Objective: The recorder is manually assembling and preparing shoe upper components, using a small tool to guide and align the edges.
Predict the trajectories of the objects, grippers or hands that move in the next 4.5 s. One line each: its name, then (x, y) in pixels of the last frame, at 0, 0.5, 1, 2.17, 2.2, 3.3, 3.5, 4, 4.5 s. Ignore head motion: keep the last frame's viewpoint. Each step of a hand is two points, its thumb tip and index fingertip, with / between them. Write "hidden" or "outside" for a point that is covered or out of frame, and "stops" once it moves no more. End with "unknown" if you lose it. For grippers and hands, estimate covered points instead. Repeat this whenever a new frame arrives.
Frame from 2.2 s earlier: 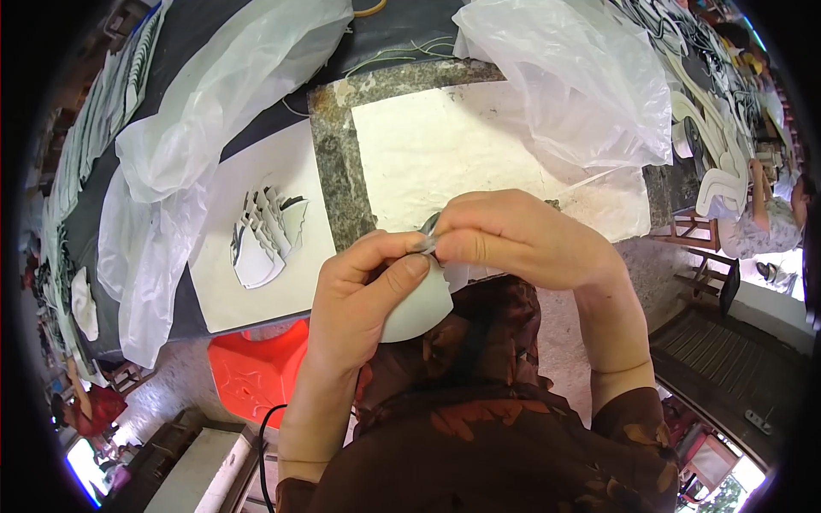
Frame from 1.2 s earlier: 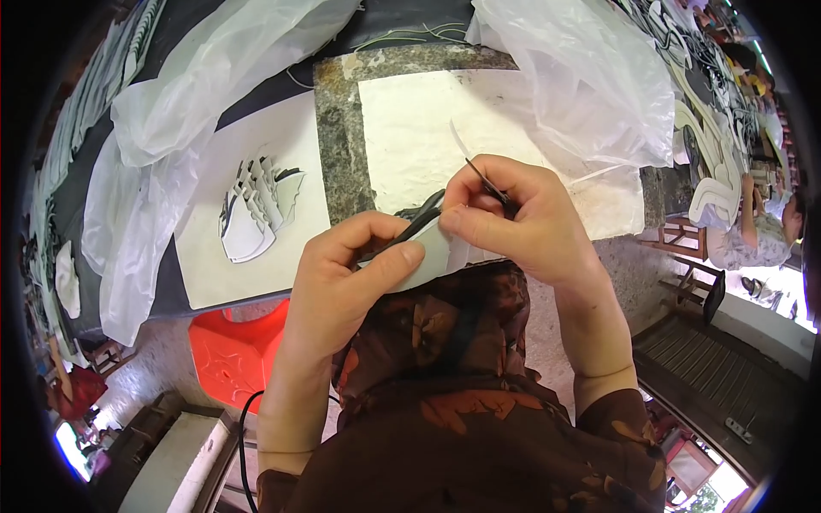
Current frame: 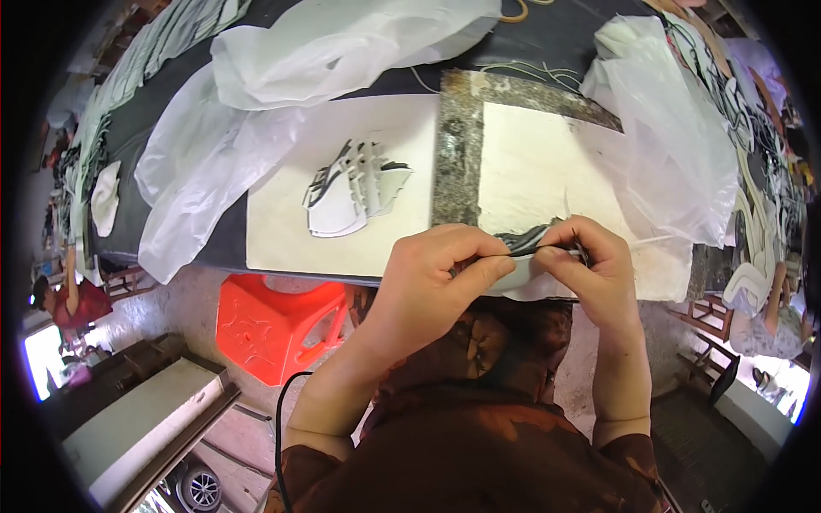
black thread snips: (580, 251) (549, 300) (513, 348) (537, 261) (537, 261) (550, 259) (552, 257) (560, 248) (559, 234)
pale shoe upper piece with black trim: (516, 269) (341, 215) stops
pale shoe upper piece with black trim: (536, 286) (536, 286) (536, 286) (508, 279) (508, 278) (517, 279) (520, 278) (524, 278) (529, 274)
thin white tape strip: (649, 240) (642, 256) (636, 271) (623, 265) (623, 265) (635, 256) (636, 255) (649, 245) (651, 242)
left hand: (496, 265)/(494, 256) (305, 209)/(293, 184) (509, 298)/(509, 293) (485, 300)/(499, 281) (485, 300)/(499, 281) (488, 291)/(504, 273) (489, 291)/(510, 266) (491, 293)/(513, 267) (493, 297)/(524, 264)
right hand: (541, 257)/(542, 247) (541, 272)/(527, 260) (514, 347)/(505, 335) (526, 268)/(536, 265) (526, 268)/(536, 265) (543, 262)/(546, 260) (548, 261)/(550, 258) (562, 253)/(563, 253) (563, 240)/(566, 239)

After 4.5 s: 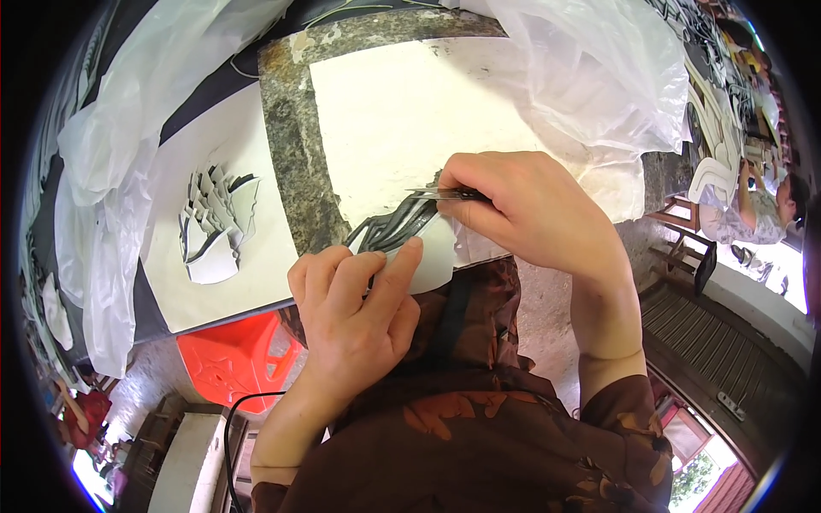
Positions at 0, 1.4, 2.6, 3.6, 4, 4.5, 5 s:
black thread snips: (452, 194) (462, 184) (518, 204) (518, 208) (514, 202) (505, 221) (503, 235)
pale shoe upper piece with black trim: (427, 254) (428, 248) (424, 250) (435, 282) (444, 277) (433, 285) (432, 275)
thin white tape strip: (584, 173) (588, 178) (601, 189) (606, 188) (611, 189) (603, 179) (601, 173)
left hand: (394, 292)/(413, 247) (419, 277)/(422, 232) (417, 292)/(389, 223) (402, 272)/(403, 272) (417, 288)/(411, 286) (412, 253)/(416, 215) (411, 229)/(412, 172)
right hand: (456, 201)/(464, 195) (449, 196)/(461, 189) (466, 229)/(469, 208) (455, 229)/(458, 206) (461, 242)/(444, 201) (472, 256)/(438, 222) (456, 254)/(451, 239)

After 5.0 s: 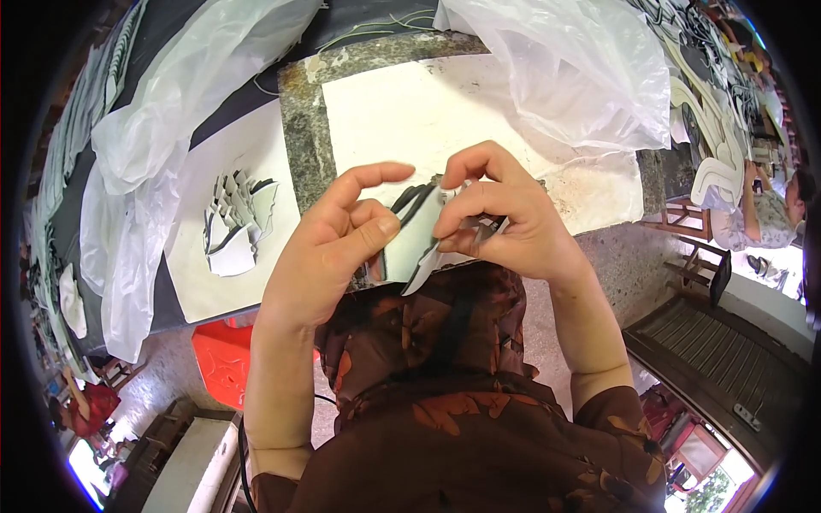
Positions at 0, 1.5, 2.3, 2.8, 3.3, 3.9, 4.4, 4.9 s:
black thread snips: (489, 228) (483, 202) (435, 227) (415, 229) (403, 231) (433, 202) (446, 183) (472, 195)
pale shoe upper piece with black trim: (425, 265) (436, 245) (384, 300) (377, 306) (389, 305) (390, 293) (282, 290) (238, 234)
thin white tape strip: (577, 165) (584, 167) (582, 166) (568, 174) (561, 175) (560, 179) (559, 200) (557, 187)
left hand: (403, 221)/(407, 174) (422, 241)/(402, 241) (394, 252)/(403, 232) (375, 256)/(388, 234) (391, 254)/(400, 232) (401, 264)/(382, 201) (293, 278)/(283, 254) (271, 264)/(222, 202)
right hand: (447, 247)/(439, 230) (448, 241)/(443, 222) (455, 236)/(435, 208) (416, 245)/(413, 228) (415, 227)/(408, 239) (396, 230)/(402, 236) (407, 204)/(410, 226) (437, 207)/(439, 227)

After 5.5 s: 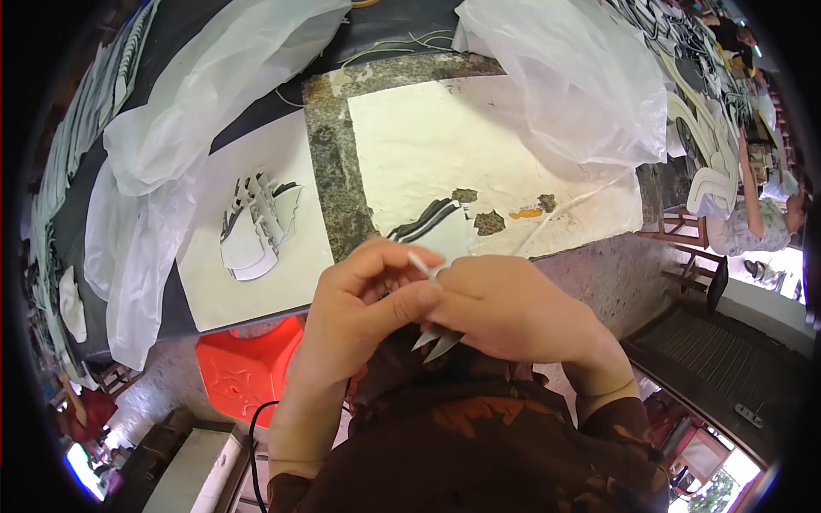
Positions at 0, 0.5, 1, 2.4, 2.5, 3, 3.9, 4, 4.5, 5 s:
black thread snips: (437, 340) (495, 288) (508, 227) (450, 222) (439, 224) (435, 226) (450, 220) (452, 219) (451, 214) (458, 201)
pale shoe upper piece with black trim: (441, 237) (441, 237) (441, 237) (428, 262) (425, 264) (422, 263) (436, 258) (436, 257) (438, 256) (442, 250)
thin white tape strip: (552, 218) (463, 295) (452, 276) (571, 195) (571, 195) (571, 195) (570, 185) (570, 185) (571, 183) (583, 181)
left hand: (430, 288)/(432, 268) (434, 308)/(426, 299) (408, 295)/(401, 289) (413, 292)/(417, 271) (413, 292)/(417, 270) (413, 290)/(417, 267) (411, 284)/(417, 248) (410, 284)/(416, 248) (412, 285)/(414, 249) (413, 287)/(428, 243)
right hand: (442, 321)/(437, 314) (455, 308)/(451, 286) (463, 252)/(464, 243) (430, 240)/(436, 234) (428, 243)/(435, 235) (429, 241)/(436, 231) (445, 229)/(452, 218) (447, 228)/(455, 218) (448, 225)/(462, 217) (457, 213)/(471, 205)

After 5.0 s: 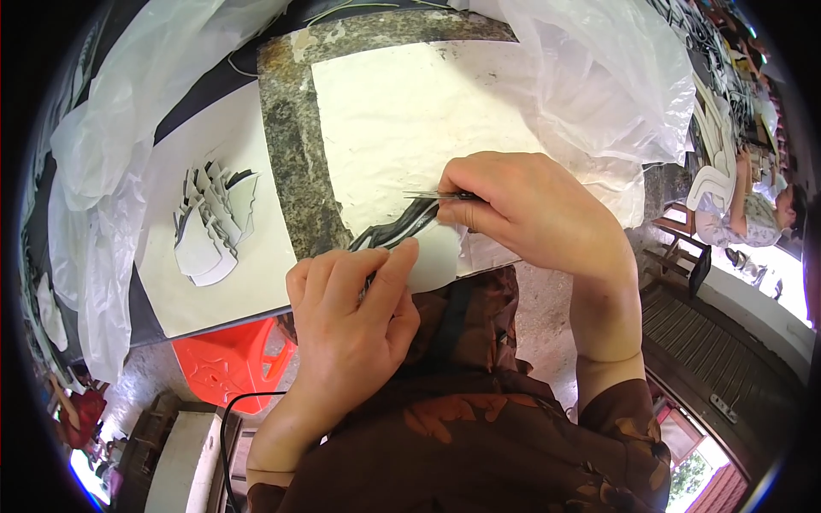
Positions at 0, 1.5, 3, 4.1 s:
black thread snips: (449, 195) (469, 192) hidden (432, 220)
pale shoe upper piece with black trim: (428, 256) (426, 251) (378, 307) (398, 299)
thin white tape strip: (603, 186) (595, 201) hidden (627, 198)
left hand: (393, 294)/(411, 247) (387, 290)/(409, 226) (406, 252)/(412, 251) (404, 246)/(418, 215)
right hand: (447, 210)/(465, 198) (452, 204)/(451, 190) (503, 257)/(472, 252) (448, 220)/(434, 252)

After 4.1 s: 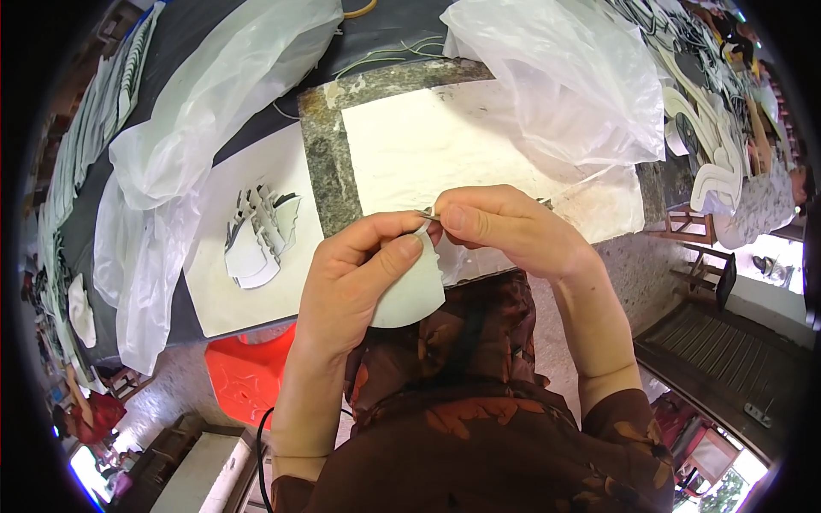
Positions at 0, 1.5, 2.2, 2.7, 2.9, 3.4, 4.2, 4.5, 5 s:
black thread snips: (431, 217) (489, 276) (451, 183) (491, 206) (448, 230) (452, 229) (438, 222) stops
pale shoe upper piece with black trim: (410, 287) (258, 259) stops
pale shoe upper piece with black trim: (432, 247) (432, 247) (436, 249) (434, 244) (417, 250) (414, 252) (416, 254) stops
thin white tape strip: (584, 182) (549, 221) (562, 184) (561, 174) (558, 188) (547, 198) stops
left hand: (412, 240)/(424, 219) (426, 314)/(422, 306) (438, 287)/(430, 267) (422, 287)/(425, 266) (423, 282)/(425, 266) (422, 283)/(423, 267) stops
right hand: (439, 212)/(437, 246) (455, 300)/(451, 283) (444, 193)/(446, 196) (470, 206)/(471, 198) (430, 247)/(436, 244) (429, 231)/(438, 231) stops

